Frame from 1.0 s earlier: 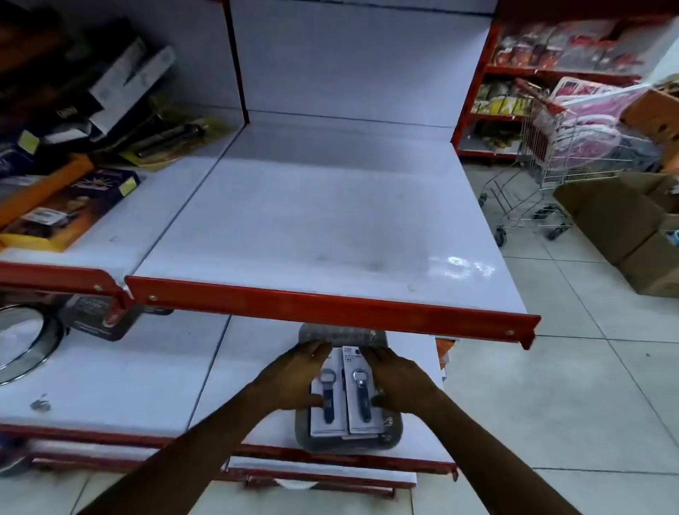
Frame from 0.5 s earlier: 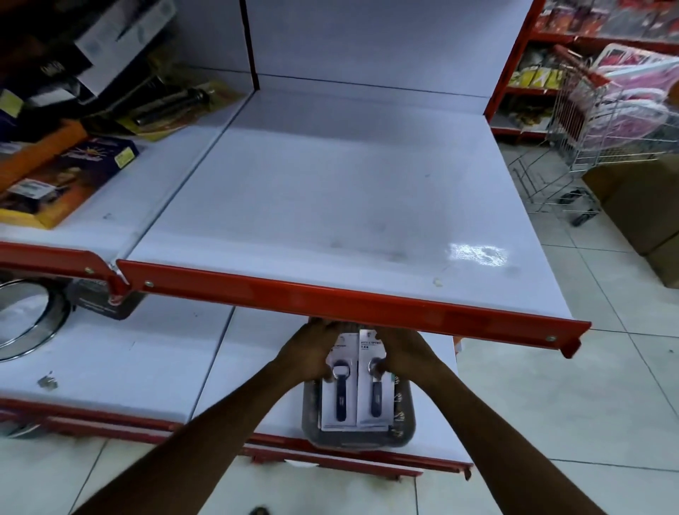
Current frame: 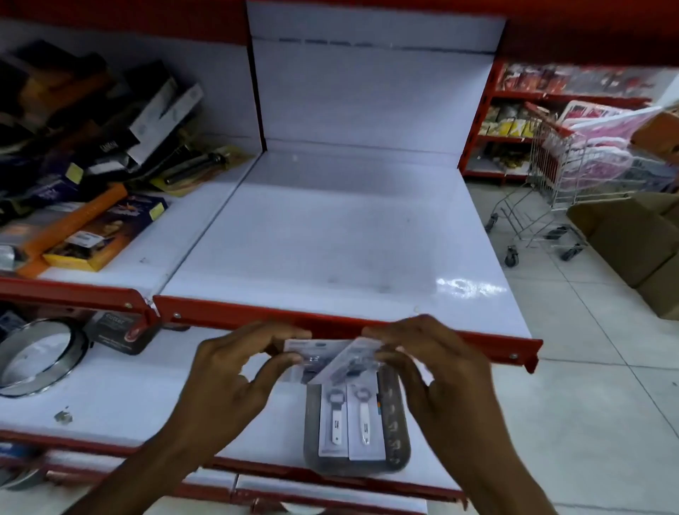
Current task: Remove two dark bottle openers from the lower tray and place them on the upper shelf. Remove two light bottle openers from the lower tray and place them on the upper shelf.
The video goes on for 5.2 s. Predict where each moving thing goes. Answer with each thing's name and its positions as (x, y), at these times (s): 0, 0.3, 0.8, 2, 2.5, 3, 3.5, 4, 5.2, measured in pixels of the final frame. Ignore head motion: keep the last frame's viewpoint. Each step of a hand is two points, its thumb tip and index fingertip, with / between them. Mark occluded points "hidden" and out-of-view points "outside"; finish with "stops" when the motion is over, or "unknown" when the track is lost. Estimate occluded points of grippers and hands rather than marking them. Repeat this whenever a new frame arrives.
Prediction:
dark bottle opener in card pack: (311, 358) (303, 247) (316, 267) (309, 277) stops
dark bottle opener in card pack: (348, 361) (388, 235) (370, 266) (359, 281) stops
white bottle opener in card pack: (335, 412) (335, 412) (335, 412) (335, 412) (335, 412) (333, 407) (334, 416) (324, 393) (417, 266)
white bottle opener in card pack: (365, 412) (365, 412) (365, 412) (365, 412) (365, 412) (362, 409) (365, 414) (374, 398) (460, 274)
left hand: (301, 358)/(307, 339) (284, 200)/(269, 157) (321, 248)/(309, 209) (313, 307)/(323, 250) (305, 355)/(313, 301) (339, 426)/(344, 356) (336, 428)/(353, 348) (322, 400)/(324, 387) (412, 256)/(402, 219)
right hand: (397, 356)/(374, 335) (428, 175)/(407, 135) (370, 235)/(374, 212) (355, 304)/(352, 261) (387, 342)/(374, 316) (369, 433)/(360, 366) (368, 421)/(356, 355) (388, 392)/(380, 383) (460, 245)/(458, 227)

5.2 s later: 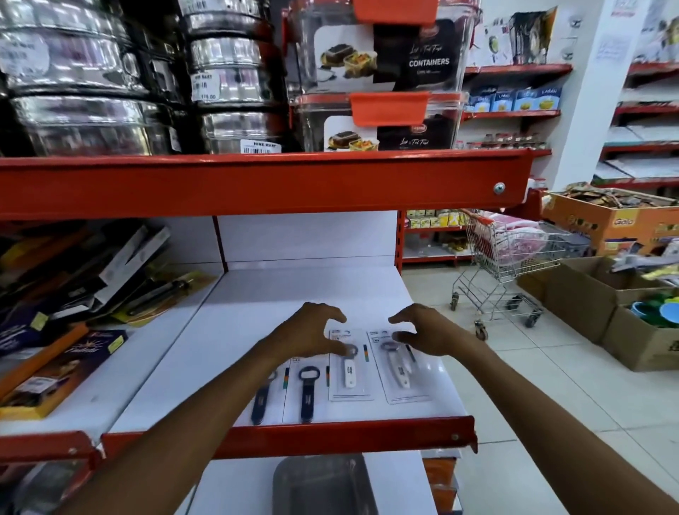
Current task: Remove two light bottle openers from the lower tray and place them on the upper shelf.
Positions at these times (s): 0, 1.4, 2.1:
white bottle opener in card pack: (349, 364) (353, 385) (351, 385)
white bottle opener in card pack: (398, 364) (399, 383) (402, 404)
left hand: (353, 354)/(344, 320) (356, 406)/(356, 357) (316, 401)/(319, 357)
right hand: (395, 337)/(393, 321) (390, 392)/(386, 361) (350, 390)/(348, 366)

